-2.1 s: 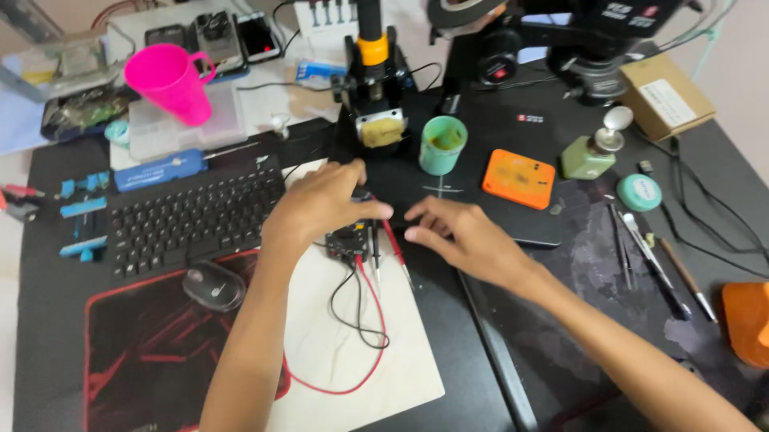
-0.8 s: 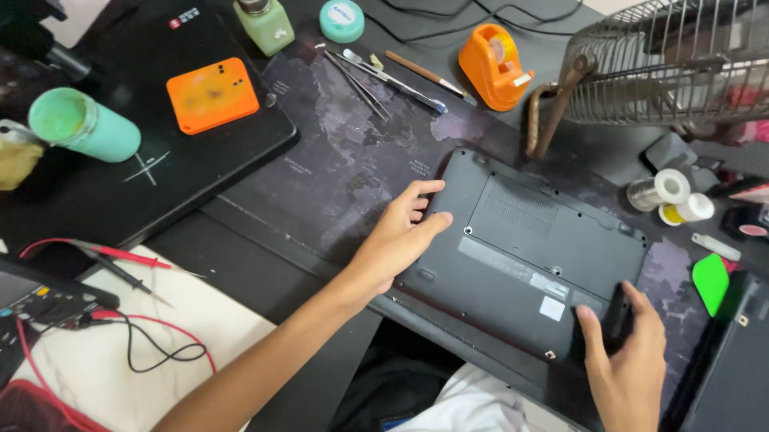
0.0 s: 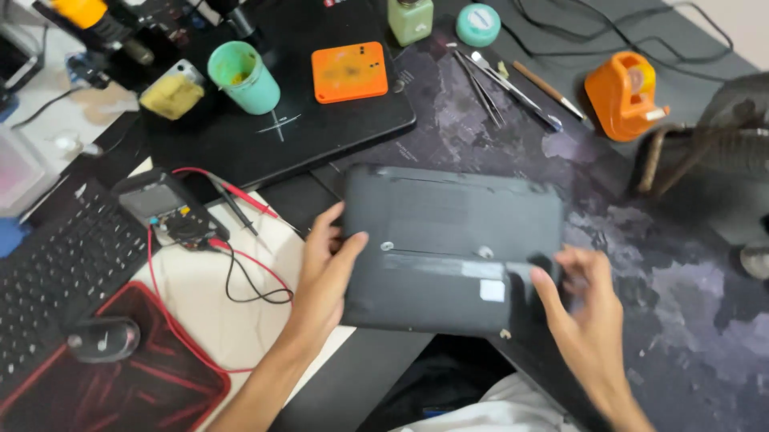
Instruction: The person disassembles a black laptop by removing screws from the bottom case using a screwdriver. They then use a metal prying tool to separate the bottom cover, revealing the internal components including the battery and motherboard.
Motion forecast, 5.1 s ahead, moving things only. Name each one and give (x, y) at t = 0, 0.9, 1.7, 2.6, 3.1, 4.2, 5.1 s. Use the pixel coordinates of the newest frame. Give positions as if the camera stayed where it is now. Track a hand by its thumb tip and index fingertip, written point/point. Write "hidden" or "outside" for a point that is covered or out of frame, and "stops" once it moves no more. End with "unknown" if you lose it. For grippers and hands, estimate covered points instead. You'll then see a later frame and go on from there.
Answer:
black laptop: (454, 250) (387, 240) (398, 230) stops
orange square pad: (350, 72) (350, 72) (350, 72) (325, 57) (334, 58) (341, 92) (344, 86)
metal tweezers: (479, 88) (479, 88) (479, 88) (473, 78) (475, 75) (397, 50) hidden
metal wire desk fan: (727, 138) (727, 138) (727, 138) (727, 138) (727, 138) (727, 138) outside
left hand: (364, 239)/(349, 206) (320, 252)/(275, 207) (322, 246)/(284, 208) (363, 84)/(328, 38) (361, 97)/(327, 24) (351, 126)/(316, 70) (722, 187)/(721, 100)
right hand: (539, 275)/(564, 259) (364, 130)/(367, 56) (385, 59)/(386, 43) (491, 101)/(484, 80) (483, 84)/(477, 70) (419, 78)/(400, 72) outside

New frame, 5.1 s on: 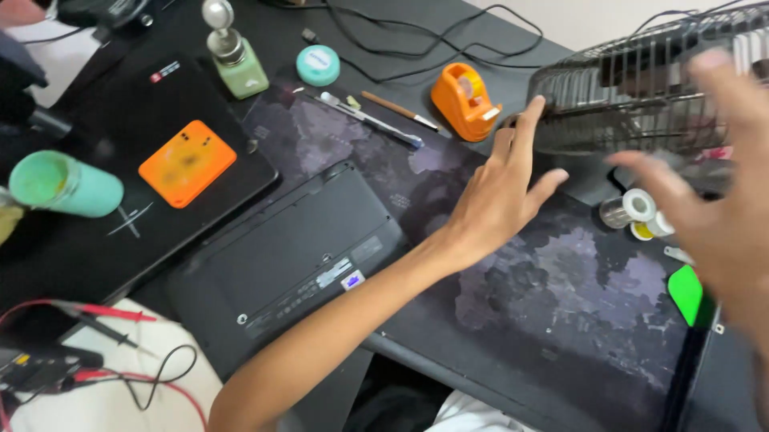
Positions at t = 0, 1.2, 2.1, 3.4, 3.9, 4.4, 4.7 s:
orange square pad: (187, 163) (187, 163) (187, 163) (197, 189) (207, 198) stops
metal tweezers: hidden (750, 76) hidden (254, 121) (247, 131) (247, 138) (252, 144)
metal wire desk fan: (655, 90) (683, 78) hidden (469, 80) hidden hidden hidden
orange tape dispenser: (465, 102) (458, 101) (448, 99) stops
left hand: (560, 173)/(535, 97) (476, 130)/(462, 63) (346, 165)/(329, 124) (232, 221)/(156, 167) (237, 234)/(177, 168) stops
right hand: (619, 159)/(705, 71) (667, 115)/outside (434, 103)/(434, 75) (266, 141)/(254, 124) (261, 149)/(259, 124) (259, 158)/(255, 134) (263, 162)/(259, 140)

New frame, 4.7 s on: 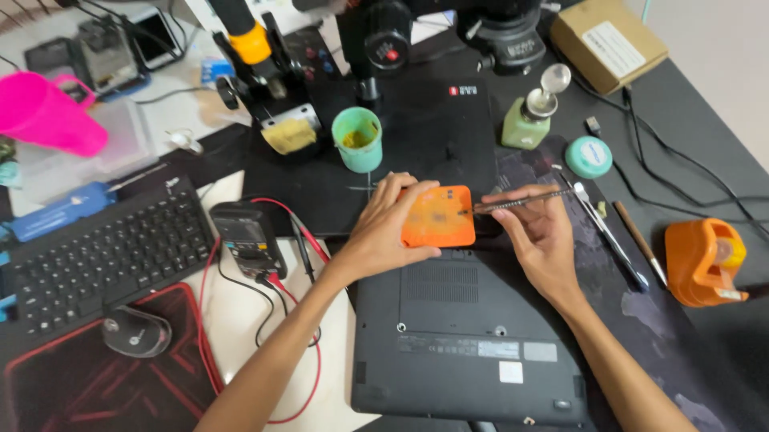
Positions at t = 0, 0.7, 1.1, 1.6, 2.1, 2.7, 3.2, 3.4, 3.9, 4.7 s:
metal tweezers: (519, 202) (517, 203) (531, 198) (528, 193) (526, 193) (538, 189) (528, 193) (529, 193) (524, 195) (530, 191)
right hand: (500, 213)/(513, 195) (498, 214)/(511, 200) (507, 206)/(521, 191) (506, 201)/(518, 186) (505, 201)/(519, 185) (515, 197)/(530, 180) (507, 204)/(517, 187) (505, 206)/(514, 189) (502, 207)/(510, 191) (512, 199)/(522, 185)

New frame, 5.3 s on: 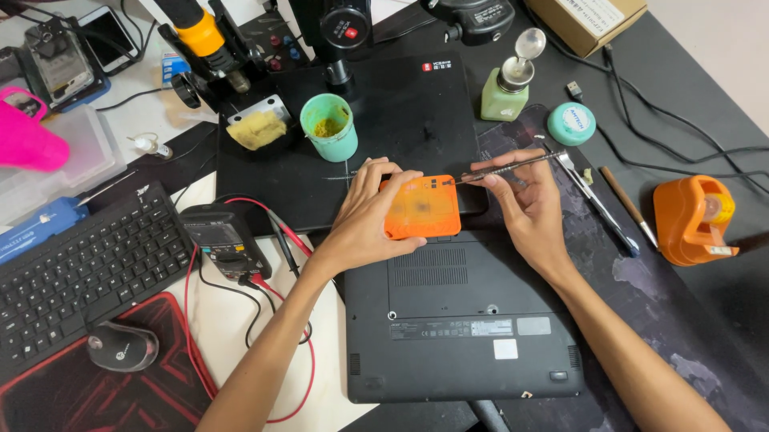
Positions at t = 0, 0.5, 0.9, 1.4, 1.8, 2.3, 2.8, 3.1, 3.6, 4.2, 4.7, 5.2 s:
orange square pad: (423, 208) (418, 190) (428, 132) (432, 74) (422, 83) stops
metal tweezers: (511, 167) (529, 160) (543, 153) (539, 148) (561, 178) (617, 301) stops
dark-handled screwdriver: (609, 220) (609, 220) (609, 220) (609, 220) (609, 220) (609, 220) (609, 220) (576, 198) (598, 197) (591, 194) (637, 163) (625, 191)
left hand: (421, 246)/(417, 175) (420, 223)/(408, 154) (428, 156)/(426, 103) (437, 105)/(432, 46) (405, 244)/(407, 207) (324, 295)/(341, 266) (324, 297)/(339, 267) (396, 274)/(403, 247) (537, 204)/(537, 189) (566, 172)/(562, 171) (556, 173)/(552, 180) (536, 181)/(537, 187)
right hand: (491, 177)/(498, 160) (508, 167)/(523, 149) (517, 157)/(531, 142) (530, 150)/(531, 131) (552, 187)/(547, 169) (600, 261)/(609, 238) (611, 233)/(607, 232) (575, 201)/(584, 189) (588, 199)/(584, 187) (577, 185)/(577, 185) (608, 169)/(606, 168) (597, 183)/(601, 180)

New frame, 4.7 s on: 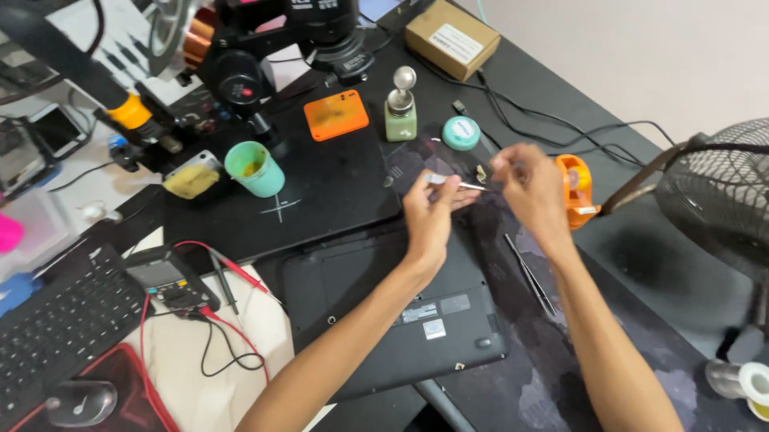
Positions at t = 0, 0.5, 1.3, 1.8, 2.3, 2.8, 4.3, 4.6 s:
black laptop: (394, 306) (394, 306) (394, 306) (395, 304) (403, 310) (402, 312) (405, 323) (407, 324)
dark-handled screwdriver: (502, 156) (496, 179) (427, 198) (314, 224) (299, 233) (334, 188) (354, 216) (368, 216)
thin metal prying spatula: (460, 184) (465, 189) (453, 216) stops
left hand: (456, 176)/(456, 183) (450, 187)/(454, 192) (353, 239)/(362, 234) (310, 248)/(319, 240) (301, 262)/(310, 249) (309, 267)/(316, 257) (377, 254)/(372, 249) (377, 254)/(373, 247)
right hand: (498, 166)/(498, 166) (492, 179)/(496, 177) (446, 203)/(449, 190) (343, 216)/(351, 190) (329, 226)/(330, 198) (354, 191)/(378, 161) (361, 213)/(381, 187) (377, 216)/(397, 189)

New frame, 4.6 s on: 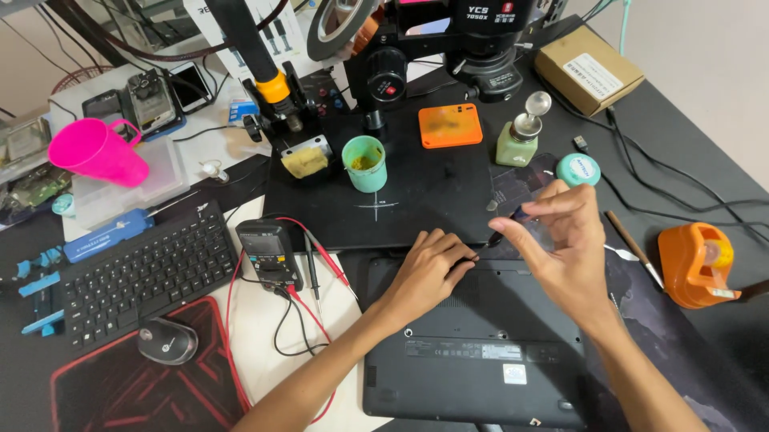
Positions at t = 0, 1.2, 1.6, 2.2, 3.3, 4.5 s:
dark-handled screwdriver: (502, 230) (498, 229) (508, 231) (504, 235) (504, 229) (532, 206)
left hand: (473, 266)/(470, 257) (471, 266)/(469, 256) (472, 268)/(468, 257) (473, 269)/(471, 258) (475, 269)/(470, 257) (470, 242)/(454, 234)
right hand: (498, 231)/(531, 209) (502, 229)/(527, 205) (511, 227)/(548, 206) (512, 229)/(544, 206) (508, 235)/(535, 202) (550, 192)/(592, 165)

